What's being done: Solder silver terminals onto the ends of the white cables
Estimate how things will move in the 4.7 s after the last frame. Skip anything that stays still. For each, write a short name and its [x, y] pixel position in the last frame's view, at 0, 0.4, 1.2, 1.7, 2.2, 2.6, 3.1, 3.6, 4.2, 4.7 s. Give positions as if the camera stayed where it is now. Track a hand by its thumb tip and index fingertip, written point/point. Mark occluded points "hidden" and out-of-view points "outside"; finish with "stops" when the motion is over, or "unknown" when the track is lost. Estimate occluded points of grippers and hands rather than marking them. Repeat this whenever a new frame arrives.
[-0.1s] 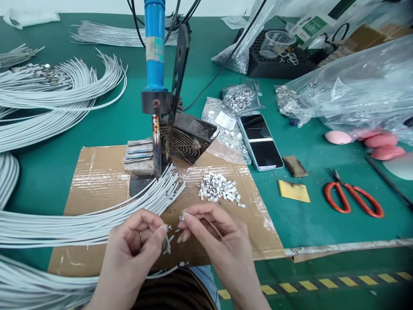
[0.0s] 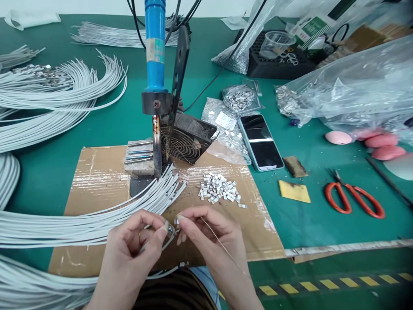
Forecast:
thin solder wire: [221, 243] [218, 246] [200, 213] [204, 223] [194, 216] [196, 210] stops
white cable: [90, 277] [91, 275] [91, 272] [87, 263] [85, 247] [85, 241] [85, 238] [85, 238] [82, 240] [80, 240]
small silver terminal: [177, 221] [172, 225] [174, 219] [165, 201] [161, 187] [161, 182] stops
left hand: [175, 229]/[165, 235] [172, 229]/[163, 237] [168, 219]/[164, 230] [159, 201]/[157, 212] [160, 189]/[157, 197] [156, 183]/[155, 191] [160, 181]/[156, 187] [156, 178]/[154, 187] stops
right hand: [178, 215]/[179, 220] [173, 221]/[174, 228] [202, 215]/[186, 197] [196, 202]/[196, 221] [176, 195]/[179, 208] [175, 189]/[179, 203] stops

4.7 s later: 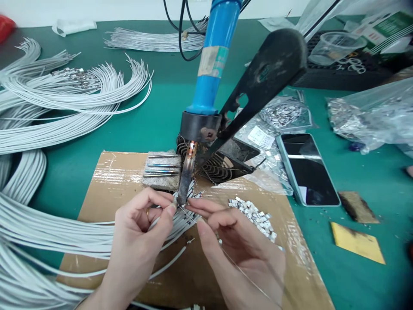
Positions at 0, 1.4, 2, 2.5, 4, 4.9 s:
thin solder wire: [231, 262] [233, 263] [233, 263] [234, 264] [234, 265] [228, 273]
white cable: [89, 274] [92, 277] [91, 277] [91, 278] [90, 277] [88, 297]
small silver terminal: [182, 207] [182, 207] [183, 207] [182, 208] [183, 209] [199, 243]
left hand: [176, 202]/[174, 214] [175, 204]/[175, 215] [174, 203]/[173, 215] [175, 203]/[172, 216] [178, 206]/[174, 217] [183, 243]/[186, 257]
right hand: [200, 217]/[203, 238] [197, 218]/[201, 238] [196, 218]/[199, 237] [196, 217]/[199, 235] [194, 217]/[196, 232] [224, 229]/[227, 239]

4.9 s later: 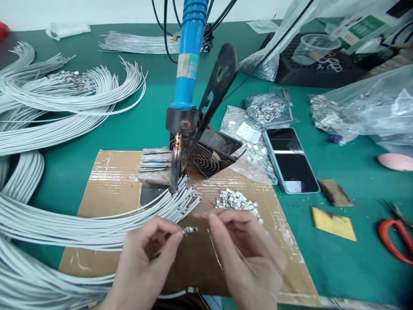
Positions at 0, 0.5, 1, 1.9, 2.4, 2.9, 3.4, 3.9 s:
thin solder wire: [216, 251] [292, 253] [280, 293] [236, 274] [273, 273] [229, 289] [232, 292] [241, 291]
white cable: [90, 279] [80, 282] hidden hidden hidden hidden hidden hidden
white cable: hidden hidden [96, 270] [95, 265] [99, 265] [83, 279] [88, 275] [89, 273]
small silver terminal: hidden [222, 235] [220, 237] [193, 249] [225, 245] [179, 257] [180, 256] [186, 260]
left hand: [177, 231]/[180, 242] [138, 249]/[144, 243] [177, 270]/[180, 292] [179, 249]/[179, 266] [187, 296]/outside [174, 246]/[165, 263] [175, 246]/[164, 261] [183, 253]/[168, 265]
right hand: [213, 214]/[215, 223] [314, 233]/[258, 228] [222, 237]/[224, 240] [193, 246]/[191, 253] [225, 239]/[222, 242] [179, 252]/[171, 248] [179, 251]/[171, 247] [190, 247]/[185, 246]

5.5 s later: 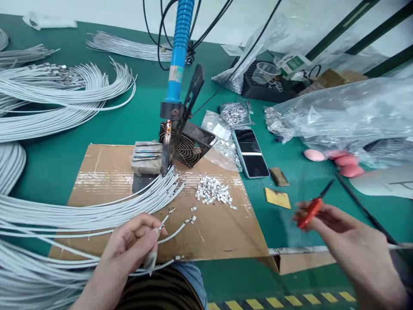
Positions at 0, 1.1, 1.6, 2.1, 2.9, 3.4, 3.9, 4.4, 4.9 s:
red-handled scissors: hidden [185, 267] [292, 225] [338, 218] stops
thin solder wire: hidden hidden hidden hidden [203, 250] [203, 246] [213, 254] [200, 253] [199, 264]
white cable: [84, 254] [76, 260] [75, 259] [78, 256] [80, 253] [79, 253] [77, 256] [80, 248] [86, 246]
left hand: [163, 223]/[161, 232] [161, 233]/[161, 239] [159, 229]/[164, 230] [161, 225]/[151, 241] [162, 226]/[149, 243] [164, 236]/[151, 254] [159, 239]/[158, 255] [167, 221]/[159, 231] [175, 228]/[161, 238]

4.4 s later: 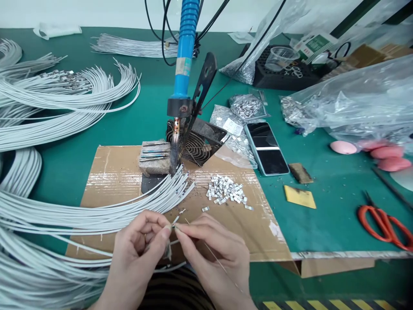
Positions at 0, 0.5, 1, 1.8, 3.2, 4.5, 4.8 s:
thin solder wire: [216, 258] [215, 270] [253, 253] [230, 235] [214, 251] [228, 238] [227, 238]
white cable: [94, 250] [100, 248] [101, 245] [102, 238] [105, 239] [111, 231] [111, 231]
small silver terminal: [205, 209] [205, 209] [203, 208] [188, 214] [179, 218] [183, 216] [183, 217]
left hand: [179, 224]/[171, 233] [187, 230]/[173, 240] [178, 215]/[166, 224] [181, 213]/[170, 220] [184, 206]/[171, 223] [187, 219]/[176, 224] [185, 219]/[174, 224]
right hand: [179, 229]/[173, 235] [179, 227]/[183, 249] [206, 205]/[212, 211] [189, 212]/[186, 212] [186, 224]/[181, 224] [187, 213]/[182, 209] [186, 214]/[182, 210]

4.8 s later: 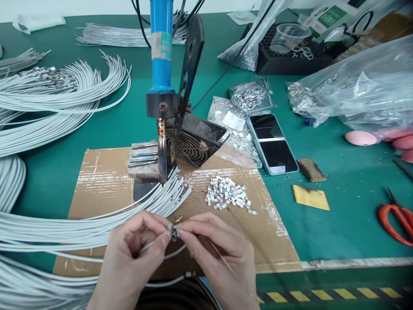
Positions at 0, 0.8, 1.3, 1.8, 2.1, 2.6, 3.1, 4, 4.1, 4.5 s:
thin solder wire: [226, 262] [201, 222] [202, 229] [204, 226] [205, 223] stops
white cable: [87, 259] [87, 251] [87, 241] [86, 237] [86, 236] [85, 234] [84, 233] [82, 236] stops
small silver terminal: [175, 232] [169, 210] [167, 194] [166, 188] stops
left hand: [178, 236]/[165, 242] [163, 207]/[159, 219] [160, 194]/[157, 205] [159, 188]/[156, 196] [159, 185]/[156, 194] stops
right hand: [179, 229]/[173, 226] [207, 211]/[206, 233] [182, 203]/[184, 219] [178, 197]/[182, 210] [179, 194]/[181, 207] stops

